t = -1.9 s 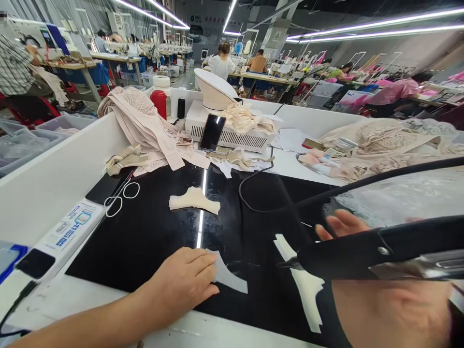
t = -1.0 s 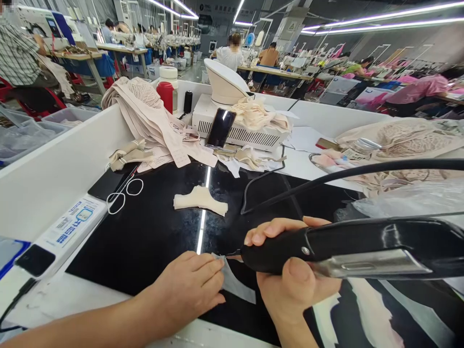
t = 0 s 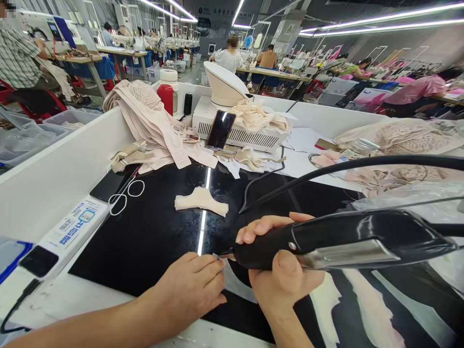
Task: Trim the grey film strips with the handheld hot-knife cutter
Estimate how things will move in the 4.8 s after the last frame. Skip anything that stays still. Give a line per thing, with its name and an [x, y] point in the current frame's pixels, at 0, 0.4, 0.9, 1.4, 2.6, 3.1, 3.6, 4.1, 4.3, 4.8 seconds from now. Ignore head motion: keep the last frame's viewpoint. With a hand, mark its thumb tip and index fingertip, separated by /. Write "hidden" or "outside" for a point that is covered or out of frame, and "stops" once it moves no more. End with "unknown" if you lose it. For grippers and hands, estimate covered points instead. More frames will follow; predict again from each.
black handheld hot-knife cutter: [334, 242] [320, 235] [452, 314] [441, 318] [435, 317] [424, 318] [450, 325] [426, 315] outside [460, 344]
translucent grey film strip: [228, 276] [229, 277] [221, 273] [223, 274] [238, 288] [244, 292] [241, 289] stops
left hand: [230, 294]/[224, 277] [229, 297]/[223, 276] [230, 316]/[229, 283] [228, 311]/[230, 283] [239, 292]/[240, 283] [248, 308]/[247, 294] [245, 311]/[249, 298] [243, 308]/[251, 299] [242, 307]/[250, 298] [240, 306]/[250, 301]
right hand: [279, 241]/[292, 216] [267, 237]/[282, 213] [376, 299]/[379, 260] [356, 304]/[368, 266] [347, 309]/[361, 281] [343, 309]/[363, 275] [356, 304]/[381, 277] [344, 299]/[370, 277] [363, 317]/[382, 285] [335, 305]/[349, 284]

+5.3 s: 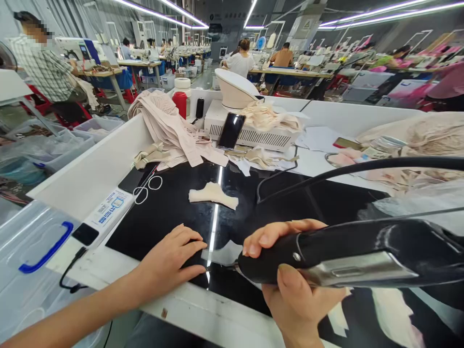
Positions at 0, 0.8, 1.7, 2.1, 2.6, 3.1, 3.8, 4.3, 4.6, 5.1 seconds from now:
black handheld hot-knife cutter: [348, 255] [290, 226] [285, 234] [347, 245] [338, 237] [316, 236] [301, 255] [343, 250] [360, 243] [354, 235]
translucent grey film strip: [225, 254] [206, 253] [208, 258] [229, 260] [231, 265] [228, 264] [225, 260] [226, 246] [222, 237] [212, 245]
left hand: [202, 265]/[208, 247] [203, 255]/[207, 251] [197, 247]/[208, 254] [206, 251]/[219, 257] [213, 276]/[235, 256] [215, 286]/[234, 254] [215, 287]/[236, 254] [210, 260]/[206, 257] [200, 220]/[204, 227] [214, 238]/[219, 237]
right hand: [279, 255]/[296, 223] [241, 232]/[258, 207] [232, 238]/[247, 216] [292, 240]/[307, 216] [279, 234]/[297, 213] [270, 230]/[288, 211] [259, 256]/[276, 227] [304, 241]/[321, 222] [308, 237]/[328, 218] [288, 228]/[308, 212]

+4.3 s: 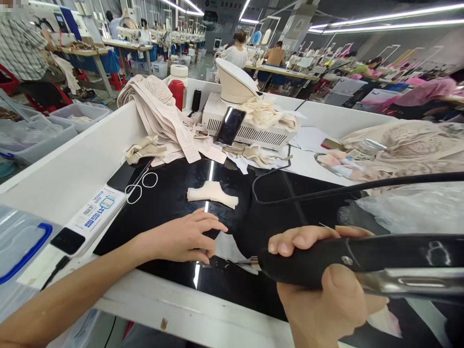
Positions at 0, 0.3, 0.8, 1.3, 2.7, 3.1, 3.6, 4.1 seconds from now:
black handheld hot-knife cutter: [373, 265] [389, 257] [378, 246] [348, 244] [307, 264] [312, 266] [370, 255] [341, 261]
translucent grey film strip: [225, 246] [221, 238] [211, 246] [209, 246] [211, 248] [214, 247] [216, 258] [215, 259]
left hand: [209, 261]/[205, 258] [198, 220]/[202, 227] [214, 239]/[218, 237] [206, 280]/[226, 250] [207, 279]/[224, 251] [210, 274]/[224, 249] [215, 255]/[217, 260] [211, 272]/[220, 262]
right hand: [330, 254]/[341, 231] [332, 249]/[346, 225] [305, 236]/[324, 218] [281, 241]/[300, 216] [273, 261]/[285, 232] [275, 263]/[291, 231] [322, 241]/[342, 225] [283, 258]/[298, 228]

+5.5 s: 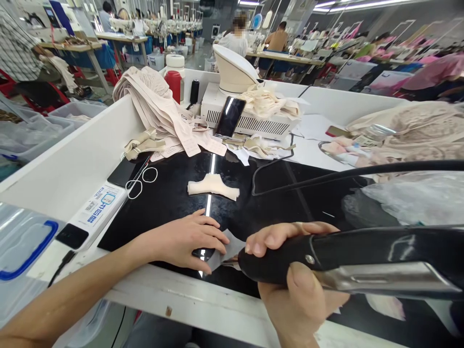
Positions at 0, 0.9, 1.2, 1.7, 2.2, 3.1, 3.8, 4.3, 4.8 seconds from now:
black handheld hot-knife cutter: [355, 261] [406, 262] [372, 260] [366, 261] [406, 265] [403, 264] [430, 272] [412, 269] outside
left hand: [211, 274]/[226, 259] [218, 274]/[234, 260] [216, 281]/[235, 261] [219, 281]/[235, 263] [217, 280]/[234, 266] [214, 277]/[232, 266] [216, 268]/[229, 257] [217, 241]/[222, 233] [219, 237]/[219, 240]
right hand: [294, 259]/[308, 229] [338, 252]/[355, 231] [304, 258]/[324, 229] [292, 252]/[314, 228] [337, 252]/[358, 233] [328, 242]/[359, 232] [352, 247]/[386, 237] [334, 243]/[367, 234] unknown

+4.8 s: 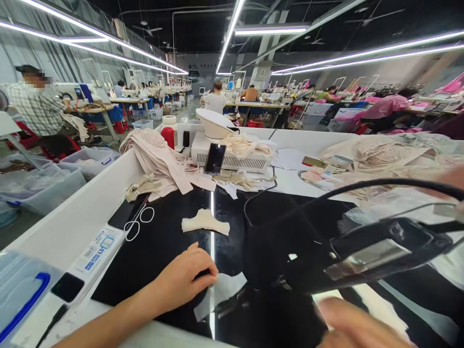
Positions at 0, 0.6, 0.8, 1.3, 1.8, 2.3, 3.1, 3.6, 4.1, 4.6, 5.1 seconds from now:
translucent grey film strip: [221, 289] [210, 229] [208, 220] [206, 220] [209, 221] [204, 223] stops
translucent grey film strip: hidden hidden hidden hidden hidden [319, 301] [325, 312] [324, 308] [389, 298] outside [285, 341]
left hand: [215, 278]/[214, 282] [207, 232]/[208, 224] [205, 216]/[206, 206] [202, 216]/[207, 207] [204, 216]/[209, 210] [245, 290]/[253, 293] outside/[307, 335] outside/[312, 336] outside/[312, 336] [294, 347]/[315, 338] [285, 307]/[277, 318]

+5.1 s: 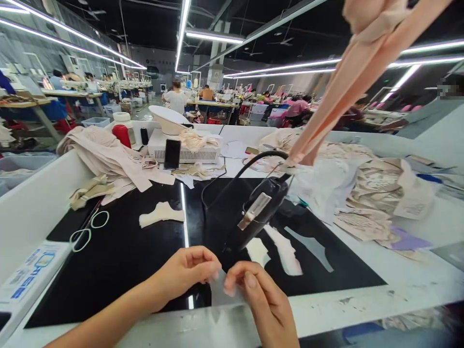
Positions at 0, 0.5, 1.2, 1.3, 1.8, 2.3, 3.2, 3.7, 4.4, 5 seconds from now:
translucent grey film strip: [221, 284] [192, 277] [182, 266] [181, 266] [180, 261] stops
translucent pinkish film strip: [283, 247] [283, 247] [283, 247] [283, 247] [283, 247] [283, 247] [273, 231] [291, 241] [314, 254] [344, 273]
left hand: [220, 259]/[219, 272] [194, 259]/[188, 262] [183, 249]/[176, 251] [182, 249]/[175, 251] [176, 245]/[177, 240] [169, 241]/[169, 238] stops
right hand: [246, 270]/[230, 281] [213, 269]/[210, 268] [202, 268]/[198, 270] [202, 270]/[198, 274] [210, 273]/[202, 268] [279, 250]/[275, 249] [265, 236]/[269, 230] [277, 230]/[278, 227] unknown

